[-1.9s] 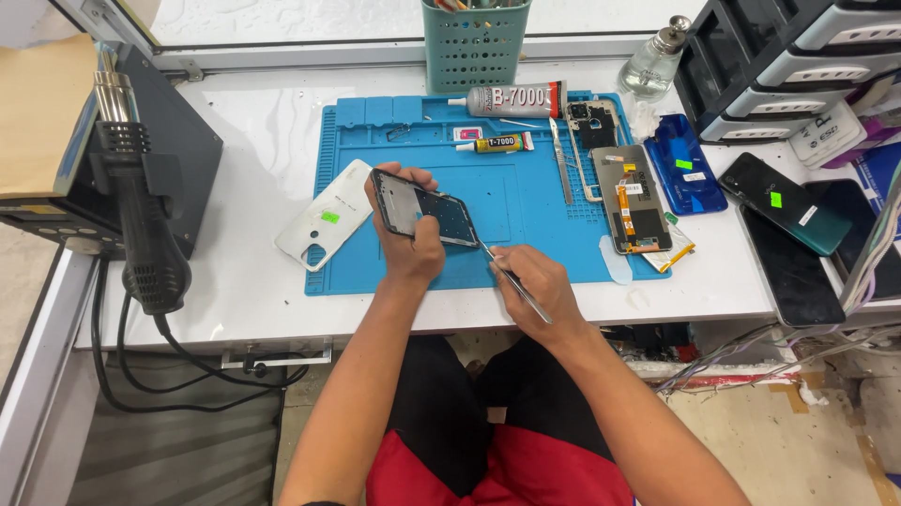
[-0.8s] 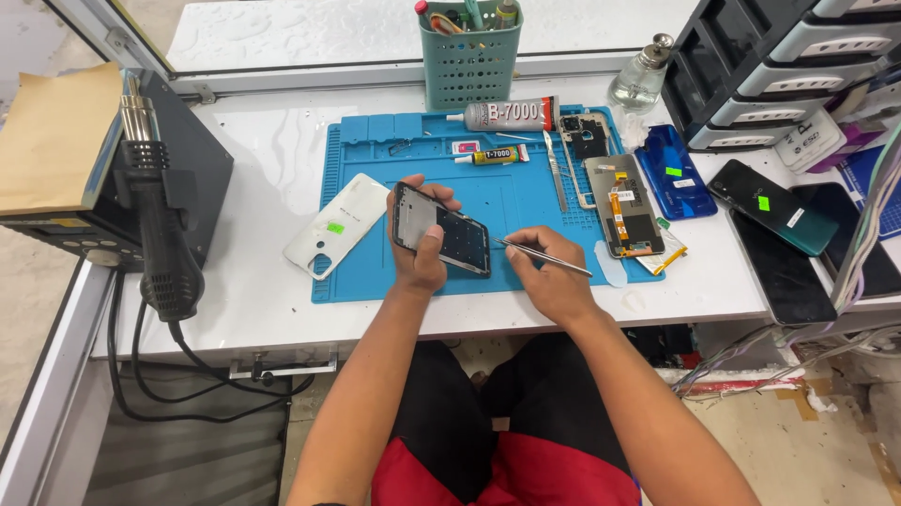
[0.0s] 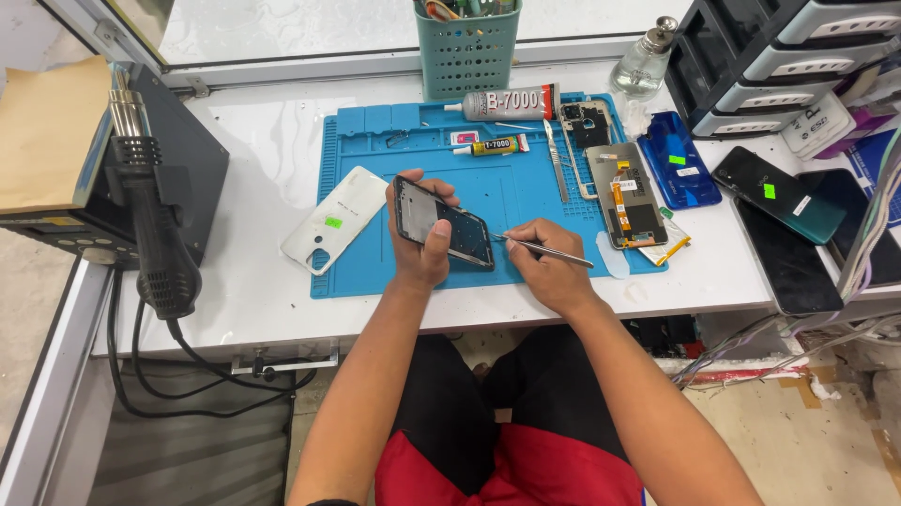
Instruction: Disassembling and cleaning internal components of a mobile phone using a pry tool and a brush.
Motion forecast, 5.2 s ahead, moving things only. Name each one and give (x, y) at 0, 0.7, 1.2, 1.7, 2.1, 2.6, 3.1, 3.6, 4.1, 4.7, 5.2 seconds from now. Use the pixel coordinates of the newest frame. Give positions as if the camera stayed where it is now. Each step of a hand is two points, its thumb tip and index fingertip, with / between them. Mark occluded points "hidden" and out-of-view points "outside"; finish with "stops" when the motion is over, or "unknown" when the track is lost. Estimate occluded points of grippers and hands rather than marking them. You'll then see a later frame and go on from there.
black and silver phone chassis: (443, 222) (443, 222) (444, 224) (446, 225) (444, 223) (452, 220) (462, 217) (457, 214) stops
metal tweezers pry tool: (545, 250) (538, 264) (525, 263) (535, 263) (529, 262) (556, 267) (546, 286) (541, 301) (532, 283) (519, 264) (504, 239)
left hand: (446, 218)/(422, 174) (446, 218)/(423, 174) (447, 217)/(425, 176) (453, 222)/(427, 178) (450, 217)/(427, 175) (437, 183)/(446, 163) (445, 181)/(448, 155) (440, 184)/(438, 149) (437, 187)/(433, 153) stops
right hand: (510, 238)/(513, 239) (505, 247)/(509, 252) (498, 245)/(503, 249) (500, 244)/(506, 250) (499, 247)/(504, 250) (518, 257)/(521, 266) (516, 275)/(518, 283) (512, 277)/(515, 285) (502, 263)/(506, 269) (491, 246)/(495, 252) (478, 224)/(482, 229)

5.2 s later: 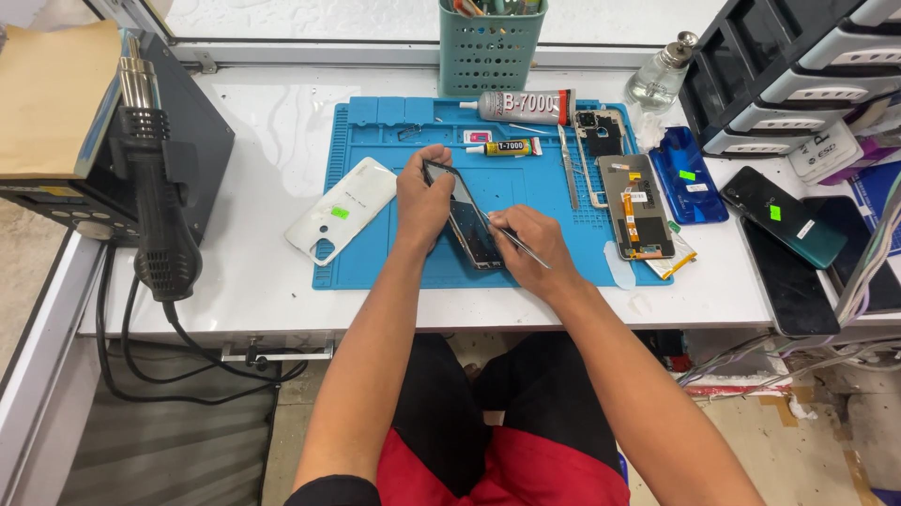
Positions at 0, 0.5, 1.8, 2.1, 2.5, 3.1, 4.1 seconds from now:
black and silver phone chassis: (463, 215) (465, 215) (469, 219) (468, 221) (462, 214) (454, 219) (487, 196)
metal tweezers pry tool: (515, 240) (517, 246) (497, 191) (503, 181) (583, 209) (574, 258) (574, 235)
right hand: (490, 223)/(494, 228) (492, 227)/(495, 232) (468, 175)/(471, 182) (469, 177)/(473, 179) (582, 251)/(571, 243) (581, 279)/(589, 265) (544, 239)/(542, 222)

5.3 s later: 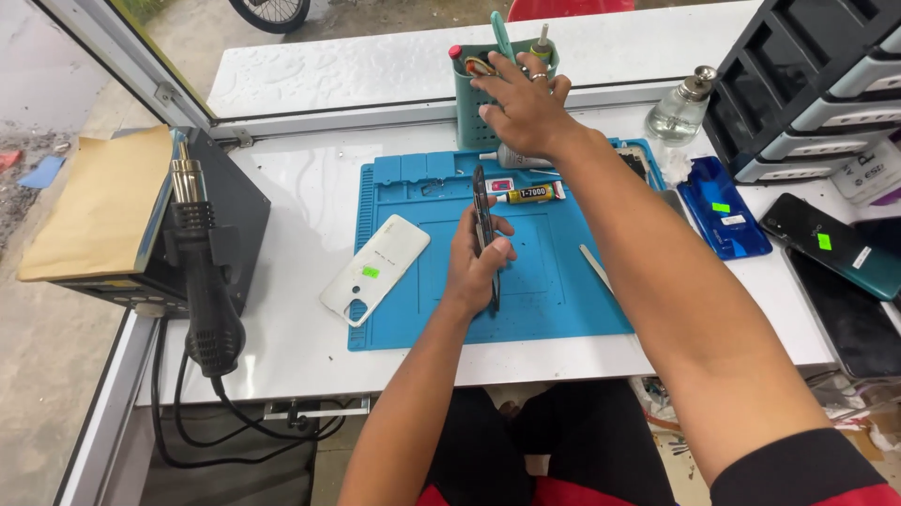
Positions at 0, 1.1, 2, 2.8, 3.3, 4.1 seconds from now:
black and silver phone chassis: (484, 236) (499, 258) (515, 284) (513, 284) (518, 290) (501, 271)
orange toothbrush: (479, 69) (602, 245) (578, 280) (556, 260) (534, 256) (548, 284)
left hand: (503, 237)/(498, 200) (513, 259)/(511, 218) (512, 255)/(505, 213) (495, 233)/(504, 212) (518, 245)/(517, 238) (484, 244)/(503, 212)
right hand: (486, 109)/(473, 84) (597, 255)/(582, 246) (588, 304)/(583, 280) (570, 285)/(559, 249) (555, 287)/(536, 253) (567, 317)/(552, 288)

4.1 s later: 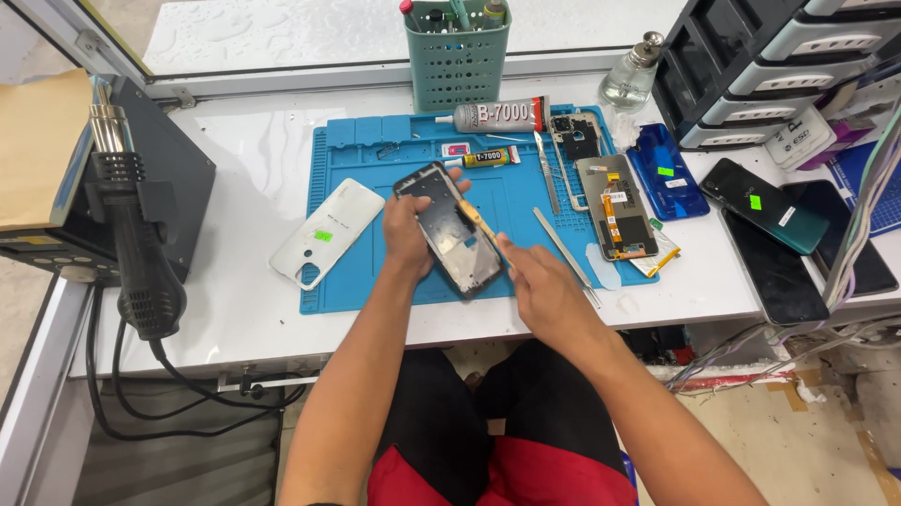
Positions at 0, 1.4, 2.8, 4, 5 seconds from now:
black and silver phone chassis: (450, 231) (424, 213) (418, 206) (442, 223) (445, 234)
orange toothbrush: (496, 240) (516, 262) (487, 295) (429, 223) (451, 214)
left hand: (432, 203)/(451, 171) (390, 194)/(411, 149) (385, 195)/(392, 147) (382, 180)/(434, 148) (397, 178)/(452, 153)
right hand: (515, 272)/(500, 245) (541, 297)/(524, 271) (508, 329)/(491, 301) (443, 258)/(433, 225) (460, 247)/(454, 214)

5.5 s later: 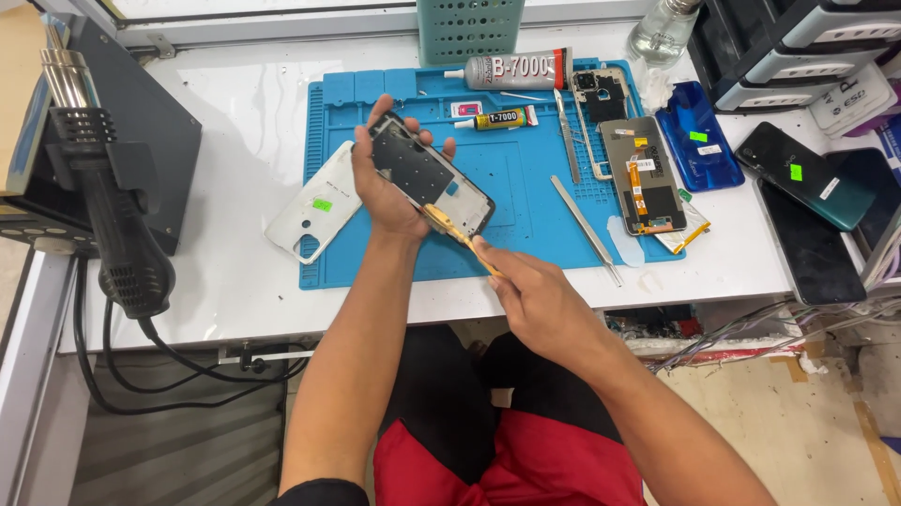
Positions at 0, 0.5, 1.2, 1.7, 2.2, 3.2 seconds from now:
black and silver phone chassis: (429, 177) (430, 178) (433, 180) (459, 199) (461, 197) (446, 201)
orange toothbrush: (470, 245) (490, 260) (512, 252) (513, 216) (504, 188) (458, 187)
left hand: (353, 131)/(387, 97) (372, 131)/(396, 91) (380, 137)/(400, 96) (426, 155)/(449, 106) (424, 152)/(447, 105) (378, 134)/(451, 113)
right hand: (493, 274)/(474, 246) (508, 296)/(493, 265) (537, 289)/(519, 263) (545, 256)/(524, 221) (532, 228)/(511, 196) (478, 225)/(461, 183)

